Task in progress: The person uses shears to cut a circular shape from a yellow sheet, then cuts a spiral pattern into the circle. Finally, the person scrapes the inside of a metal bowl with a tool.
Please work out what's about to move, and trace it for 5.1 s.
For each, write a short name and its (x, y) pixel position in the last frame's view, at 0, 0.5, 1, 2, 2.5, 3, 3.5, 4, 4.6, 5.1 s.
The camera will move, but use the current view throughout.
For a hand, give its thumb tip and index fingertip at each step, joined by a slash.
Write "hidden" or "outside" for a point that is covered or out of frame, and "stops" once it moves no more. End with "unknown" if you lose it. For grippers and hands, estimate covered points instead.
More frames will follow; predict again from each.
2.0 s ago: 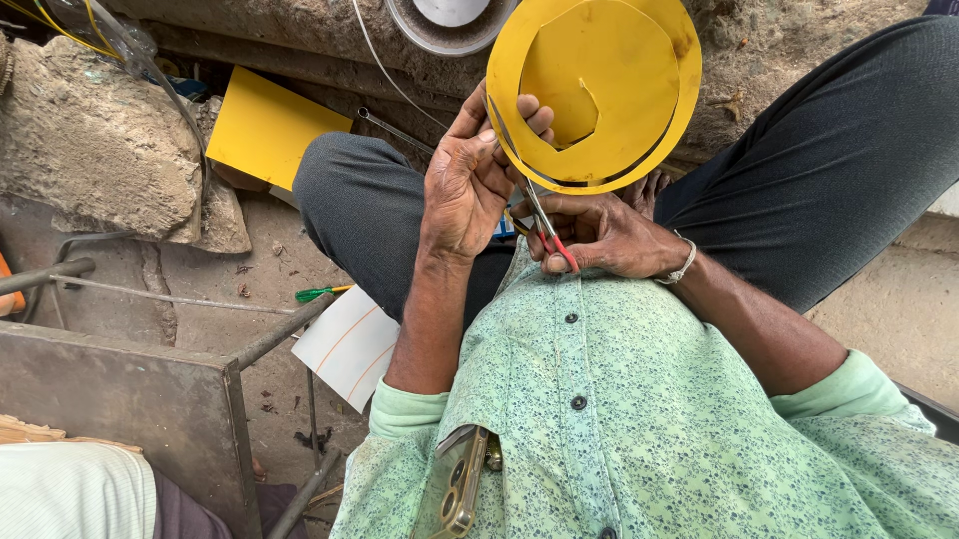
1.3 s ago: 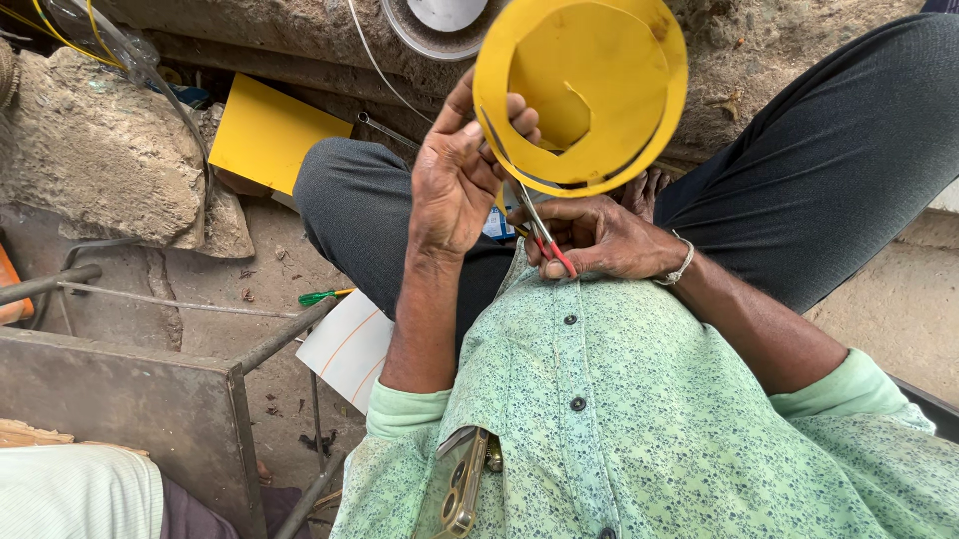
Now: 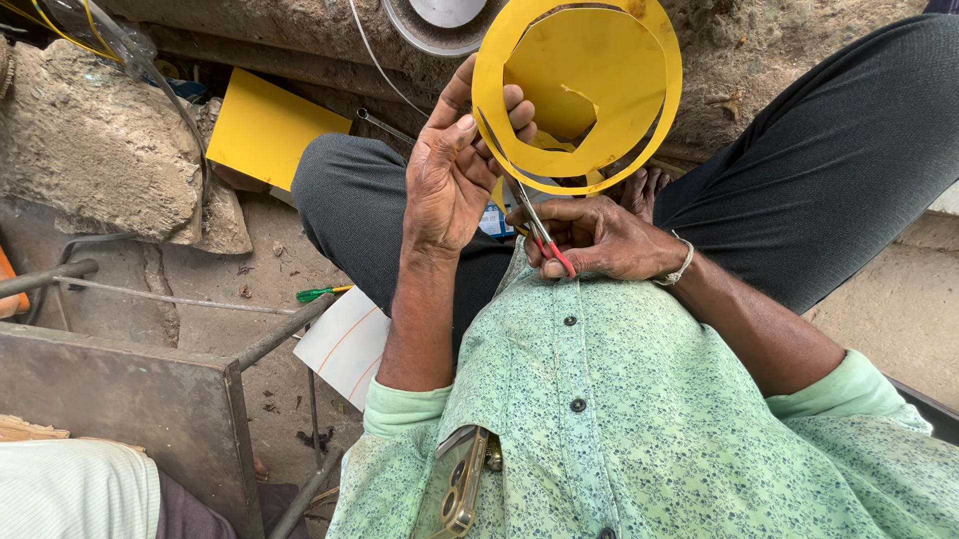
yellow sheet ring: (577, 87) (599, 103) (595, 89) (607, 105) (598, 85) (589, 85) (566, 111) (566, 81) (587, 104) (593, 106)
yellow spiral-cut disc: (584, 81) (605, 105) (601, 86) (614, 107) (605, 86) (594, 76) (575, 114) (575, 73) (595, 95) (600, 99)
left hand: (465, 122)/(478, 65) (489, 134)/(499, 79) (489, 137)/(494, 79) (494, 135)/(500, 83) (491, 141)/(495, 84) (483, 139)/(494, 94) (494, 118)/(490, 102) (460, 119)/(475, 68) (488, 140)/(495, 81) (488, 144)/(491, 83)

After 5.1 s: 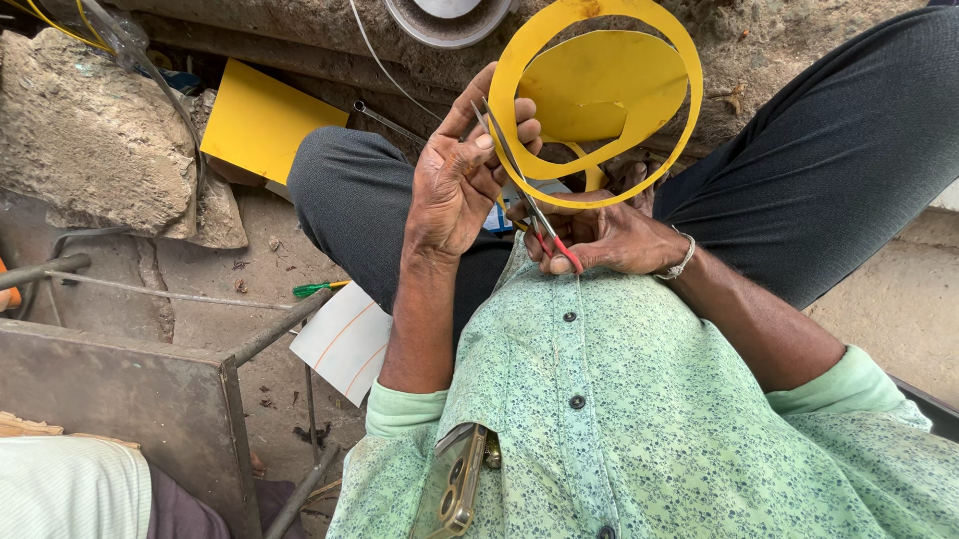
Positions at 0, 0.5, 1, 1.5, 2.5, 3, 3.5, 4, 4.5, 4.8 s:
yellow sheet ring: (595, 100) (592, 85) (583, 72) (605, 104) (592, 81) (566, 106) (562, 74) (600, 109) (593, 88) (590, 81)
yellow spiral-cut disc: (602, 93) (594, 73) (586, 63) (608, 93) (592, 65) (576, 100) (549, 90) (580, 104) (576, 100) (577, 87)
left hand: (489, 139)/(492, 76) (489, 141)/(486, 72) (480, 139)/(473, 65) (497, 143)/(496, 76) (485, 145)/(497, 95) (484, 108)/(481, 85) (468, 124)/(474, 63) (491, 141)/(503, 87) (488, 145)/(496, 86) (489, 148)/(491, 87)
right hand: (556, 273)/(521, 222) (546, 274)/(516, 226) (548, 277)/(511, 219) (553, 274)/(523, 228) (542, 275)/(510, 217) (535, 280)/(513, 242) (557, 277)/(513, 222) (564, 278)/(516, 222) (553, 275)/(518, 217) (555, 277)/(515, 221)

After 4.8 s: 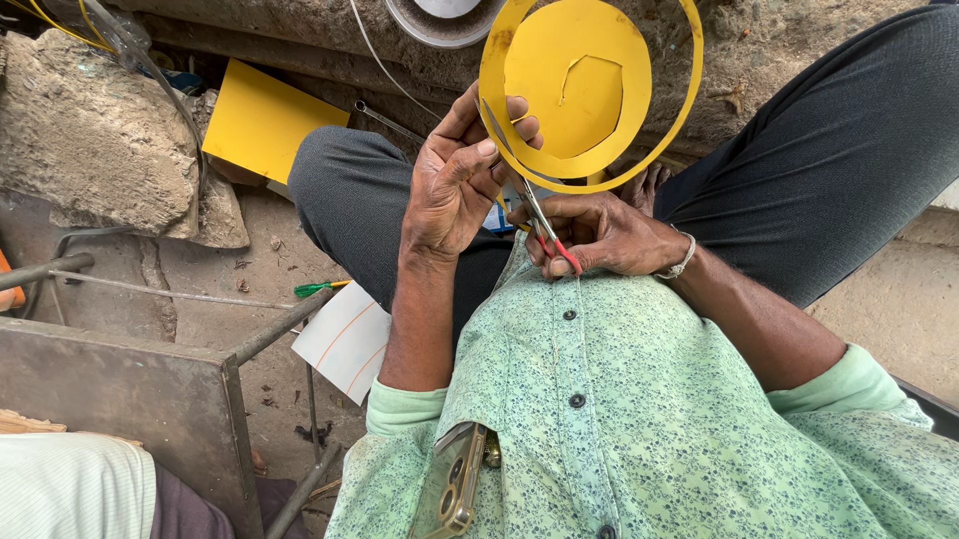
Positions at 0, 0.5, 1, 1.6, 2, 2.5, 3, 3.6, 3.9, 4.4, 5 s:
yellow sheet ring: (590, 78) (575, 81) (605, 97) (598, 80) (580, 79) (598, 104) (601, 94) (577, 81) (601, 105) (603, 95) (587, 80)
yellow spiral-cut disc: (577, 84) (551, 92) (583, 108) (590, 96) (551, 96) (572, 117) (584, 109) (567, 98) (586, 127) (593, 120) (569, 111)
left hand: (488, 145)/(491, 84) (467, 129)/(473, 69) (493, 142)/(503, 88) (494, 147)/(493, 80) (466, 123)/(473, 63) (487, 137)/(491, 77) (492, 142)/(493, 79) (468, 132)/(472, 66) (495, 144)/(496, 81) (494, 149)/(494, 79) (476, 138)/(474, 70)
right hand: (555, 275)/(515, 219) (553, 283)/(511, 227) (554, 274)/(530, 233) (550, 274)/(520, 225) (552, 279)/(511, 222) (553, 278)/(520, 223) (574, 237)/(521, 223) (550, 280)/(511, 222) (574, 247)/(531, 231) (548, 269)/(527, 230) (552, 281)/(513, 221)

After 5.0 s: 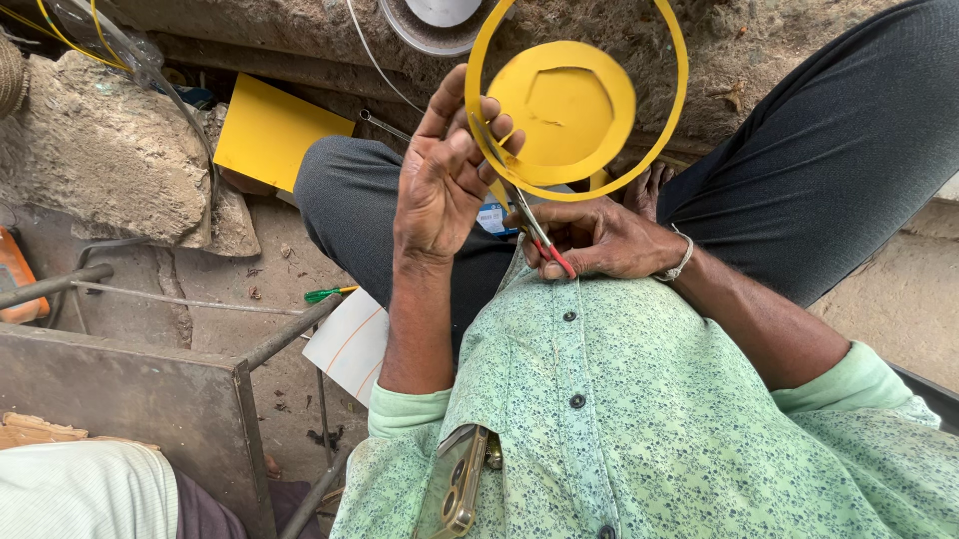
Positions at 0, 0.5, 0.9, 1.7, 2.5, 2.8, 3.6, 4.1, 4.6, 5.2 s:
yellow sheet ring: (577, 81) (598, 98) (586, 94) (587, 95) (599, 86) (593, 78) (560, 78) (597, 100) (591, 75) (573, 60)
yellow spiral-cut disc: (560, 112) (587, 122) (578, 128) (548, 136) (569, 131) (554, 132) (491, 126) (572, 149) (530, 138) (502, 151)
left hand: (469, 141)/(465, 75) (489, 148)/(490, 92) (482, 147)/(481, 84) (478, 139)/(477, 82) (490, 153)/(479, 85) (491, 159)/(472, 85) (455, 137)/(452, 75) (485, 147)/(479, 92) (484, 156)/(467, 89) (471, 151)/(453, 81)

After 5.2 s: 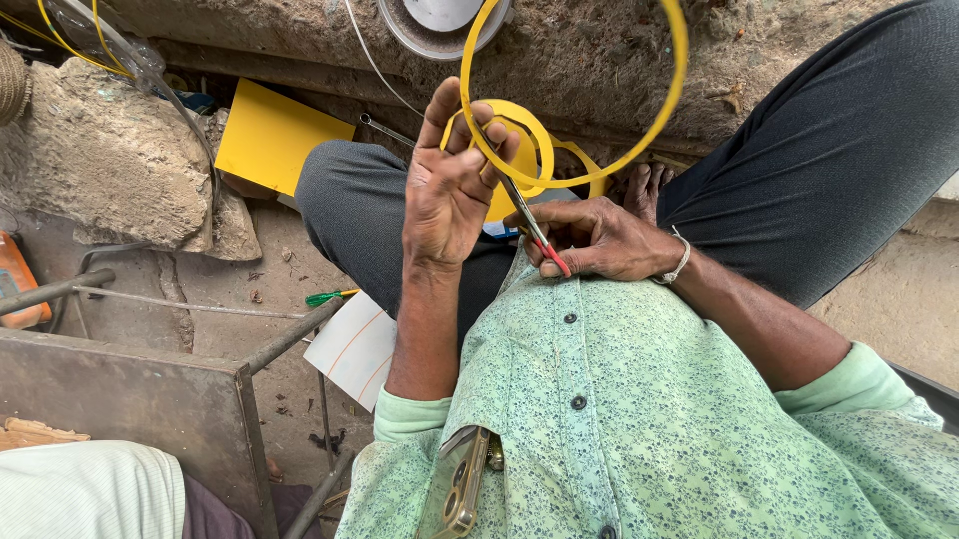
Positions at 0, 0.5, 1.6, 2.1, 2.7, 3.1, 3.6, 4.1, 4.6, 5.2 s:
red-handled scissors: (521, 210) (514, 204) (550, 156) (552, 146) (520, 191) (595, 120) (584, 137) (566, 134) (529, 151) (496, 187)
yellow sheet ring: (572, 63) (546, 51) hidden hidden hidden outside outside outside hidden hidden
yellow spiral-cut disc: (502, 153) (497, 126) (493, 185) stops
rusty metal bowl-shaped cover: (442, 12) (442, 12) (442, 12) (442, 12) (442, 12) (442, 12) outside (354, 2) (419, 35) hidden
left hand: (471, 153)/(453, 84) (446, 122)/(426, 90) (356, 46)/(353, 30) outside/(934, 507) (812, 478)/(859, 435) (471, 56)/outside (460, 78)/(450, 48) (338, 61)/(326, 54) (356, 61)/(365, 49) unknown
right hand: (545, 280)/(512, 222) (539, 277)/(505, 218) (535, 227)/(537, 186) (533, 221)/(536, 173) (510, 246)/(516, 193) (544, 196)/(558, 152) (551, 171)/(548, 168) (565, 168)/(562, 170) (544, 171)/(544, 179) (526, 195)/(539, 193)

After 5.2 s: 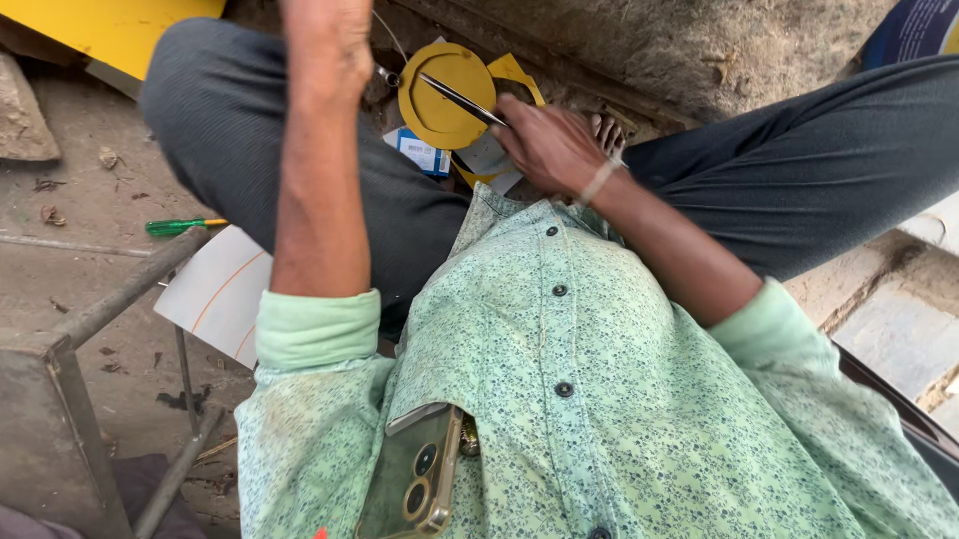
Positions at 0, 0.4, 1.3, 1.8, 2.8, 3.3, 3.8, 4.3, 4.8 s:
red-handled scissors: (479, 111) (482, 97) (710, 20) outside stops
rusty metal bowl-shaped cover: hidden hidden outside outside outside outside (441, 0) outside outside
right hand: (497, 127)/(509, 126) (499, 122)/(498, 119) (751, 19)/(746, 17) outside outside (591, 10)/outside (527, 18)/outside outside outside

